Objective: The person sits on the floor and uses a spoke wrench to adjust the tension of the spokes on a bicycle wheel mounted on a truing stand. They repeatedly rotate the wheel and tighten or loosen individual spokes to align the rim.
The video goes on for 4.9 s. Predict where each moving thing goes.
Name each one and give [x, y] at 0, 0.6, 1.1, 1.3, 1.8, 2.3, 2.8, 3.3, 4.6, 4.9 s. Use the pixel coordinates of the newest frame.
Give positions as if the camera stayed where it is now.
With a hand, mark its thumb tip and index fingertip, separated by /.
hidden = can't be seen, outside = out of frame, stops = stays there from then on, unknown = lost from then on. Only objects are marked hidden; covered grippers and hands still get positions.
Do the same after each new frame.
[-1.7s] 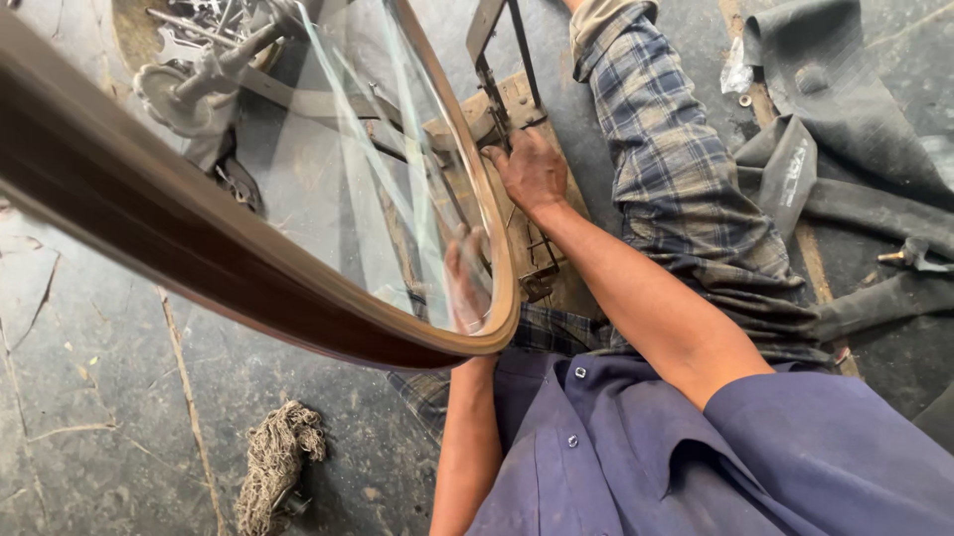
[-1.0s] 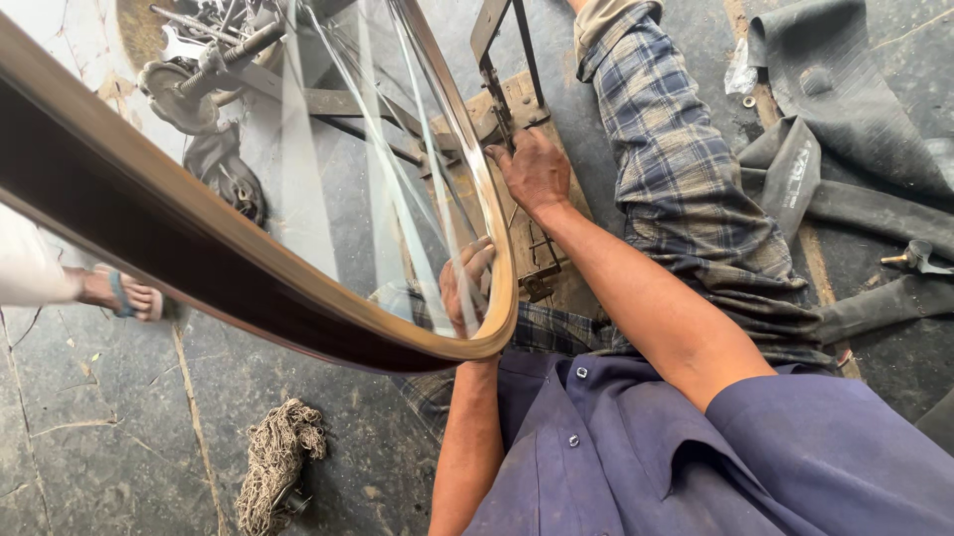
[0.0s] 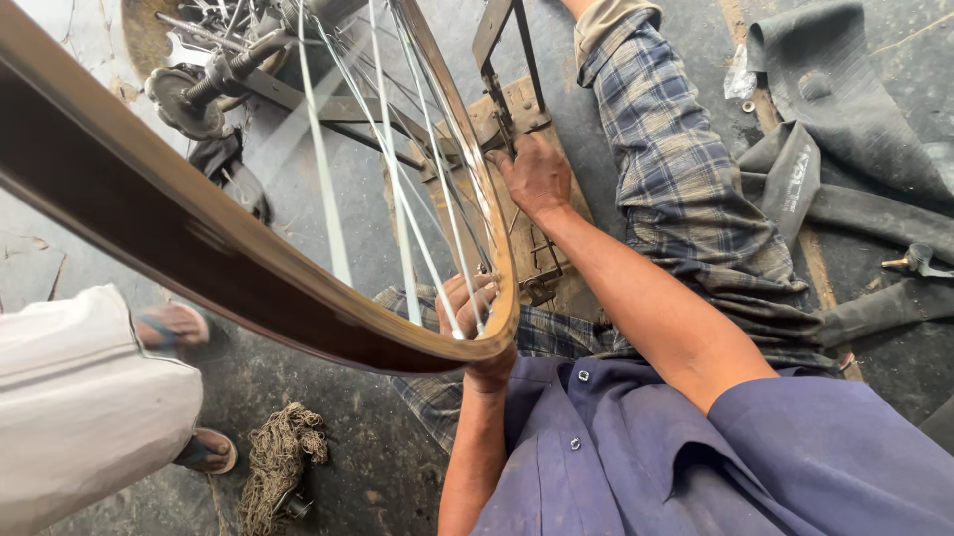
spoked bicycle wheel: [283, 179] [283, 105] outside outside outside outside outside [313, 28] [339, 78] [406, 60]
left hand: [505, 292]/[493, 287] [384, 299]/[338, 272] [249, 39]/[266, 36] [249, 30]/[256, 36] [247, 32]/[251, 37] [248, 39]/[257, 38] [15, 40]/outside [436, 233]/[421, 204] [491, 242]/[470, 222] [457, 206]/[438, 180]
right hand: [490, 156]/[514, 152] [484, 153]/[508, 126] outside outside outside outside outside outside outside unknown

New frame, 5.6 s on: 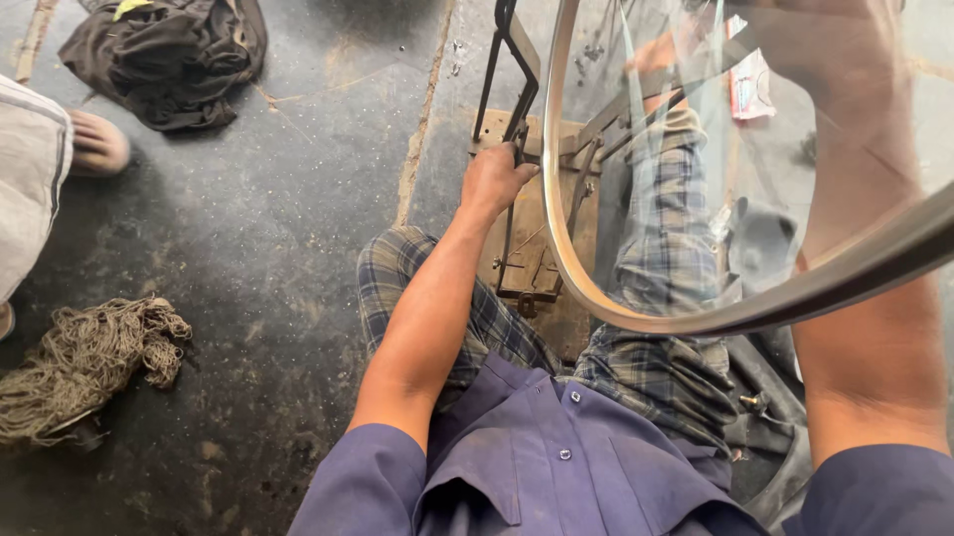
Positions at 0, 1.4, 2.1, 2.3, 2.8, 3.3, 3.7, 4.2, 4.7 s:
spoked bicycle wheel: [723, 156] hidden [753, 155] [752, 159] [755, 153] [745, 164] stops

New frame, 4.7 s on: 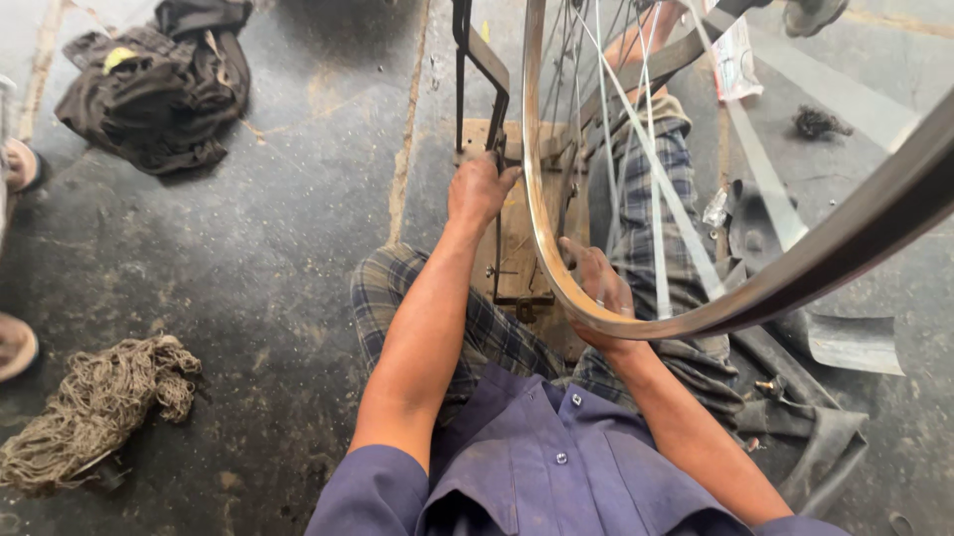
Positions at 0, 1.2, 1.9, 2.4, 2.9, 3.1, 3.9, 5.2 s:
spoked bicycle wheel: [715, 164] [716, 163] [714, 171] [699, 187] [688, 192] [688, 195] [689, 187] [549, 159]
left hand: [518, 173]/[496, 172] [517, 171]/[495, 171] [516, 172]/[494, 171] [514, 174]/[496, 170] [515, 176]/[492, 173] [513, 175]/[492, 173] [578, 222]/[560, 175] [552, 194]/[549, 179]
right hand: [567, 270]/[570, 241] [565, 272]/[564, 244] [576, 310]/[593, 279] [560, 307]/[579, 281] [608, 332]/[618, 312] [608, 330]/[620, 311] [597, 269]/[595, 262] [604, 247]/[583, 258]

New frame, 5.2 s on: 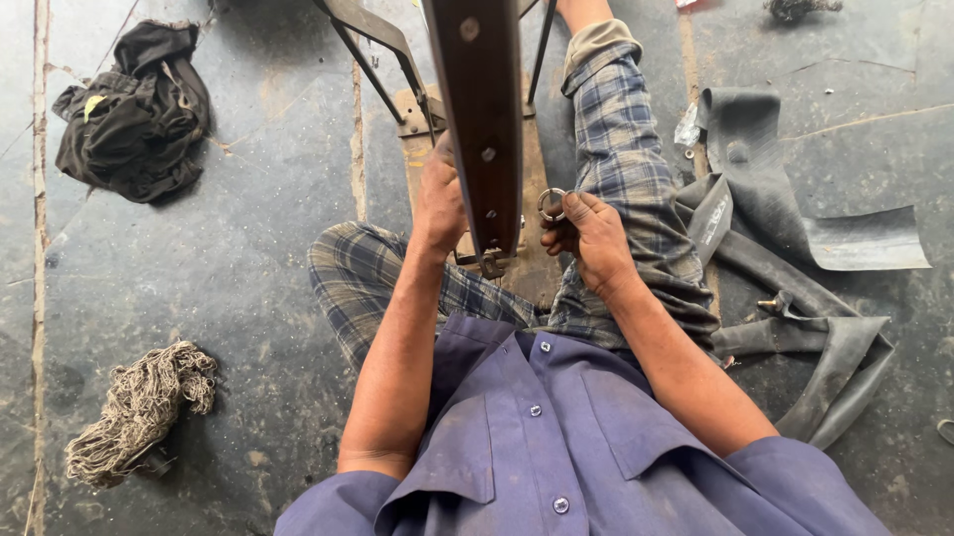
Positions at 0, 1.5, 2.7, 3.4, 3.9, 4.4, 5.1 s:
spoked bicycle wheel: [480, 119] [319, 111] [304, 102] [331, 52] [326, 54] [346, 32] [307, 46]
small ring-shaped metal spoke wrench: [553, 204] [475, 205] [467, 222] [466, 219] [470, 240] [482, 263] [468, 261]
left hand: [489, 155]/[490, 139] [469, 168]/[474, 157] [466, 169]/[470, 163] [481, 206]/[456, 200] [448, 234]/[463, 202] [459, 258]/[483, 215] [445, 196]/[438, 186]
right hand: [570, 196]/[553, 212] [473, 224]/[478, 193] [468, 222]/[453, 209] [482, 220]/[465, 174] [494, 248]/[466, 201] [537, 292]/[476, 227] [488, 262]/[496, 253]

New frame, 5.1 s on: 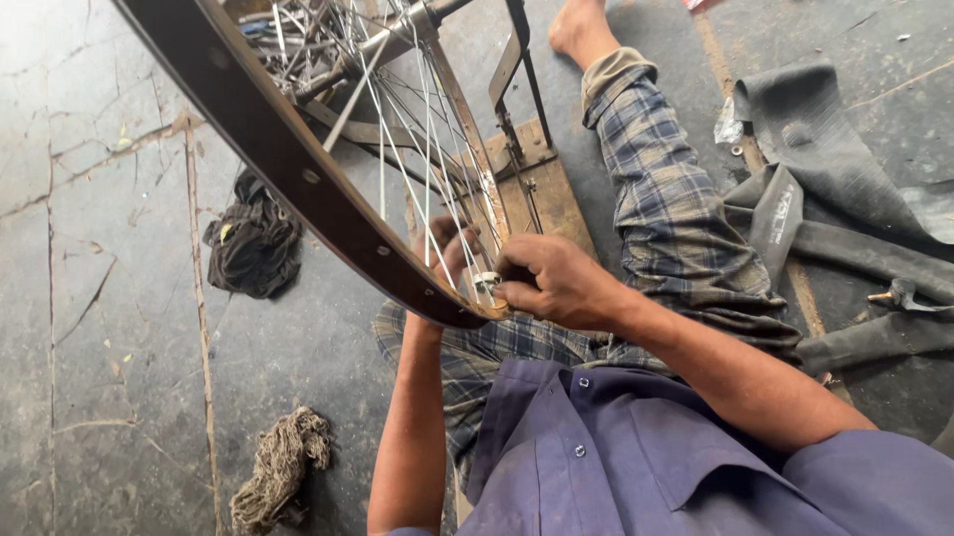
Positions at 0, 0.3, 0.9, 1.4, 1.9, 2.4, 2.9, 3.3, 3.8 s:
spoked bicycle wheel: [335, 149] [360, 167] [356, 169] [353, 130] [356, 52] [392, 59] [378, 133] [372, 132] [357, 127]
small ring-shaped metal spoke wrench: [486, 284] [526, 233] [506, 253] [495, 255] [503, 250] [525, 261] [501, 276] [512, 271] [489, 275]
left hand: [467, 232]/[465, 225] [480, 240]/[479, 221] [487, 243]/[483, 222] [477, 246]/[478, 229] [500, 253]/[510, 233] [512, 237]/[506, 238] [478, 279]/[506, 243] [517, 266]/[501, 239] [468, 274]/[497, 221]
right hand: [502, 281]/[510, 273] [527, 230]/[509, 225] [511, 250]/[497, 242] [501, 272]/[492, 239] [506, 265]/[520, 209] [533, 260]/[520, 228] [546, 288]/[498, 248] [548, 281]/[513, 243] [586, 255]/[529, 249]

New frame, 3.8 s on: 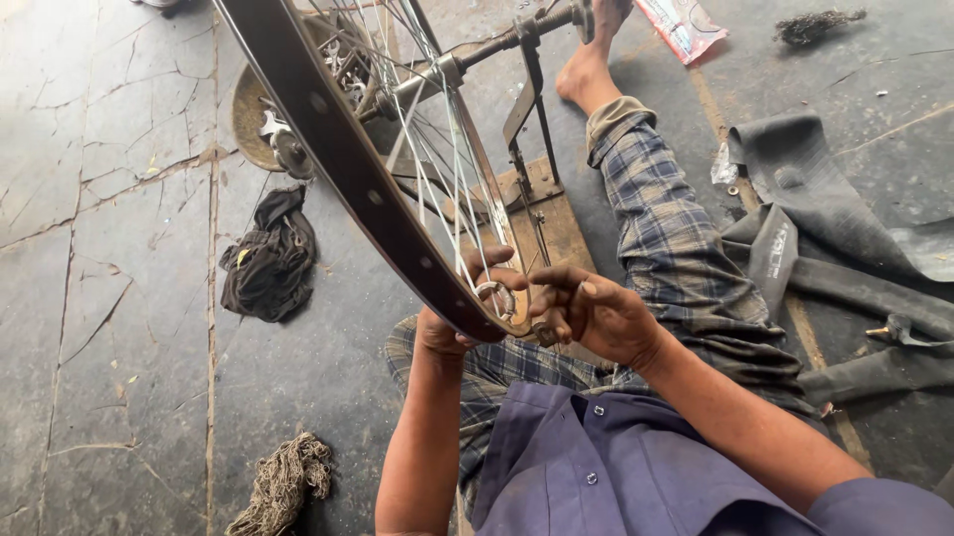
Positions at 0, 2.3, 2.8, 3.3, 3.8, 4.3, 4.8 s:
spoked bicycle wheel: [388, 156] [634, 91] [639, 91] [597, 105] [608, 80] [556, 28] [549, 34]
right hand: [589, 288]/[535, 279] [615, 292]/[611, 295] [588, 308]/[585, 305] [577, 309]/[576, 308] [589, 305]/[590, 305] [513, 75]/[506, 52] [499, 52]/[503, 50]

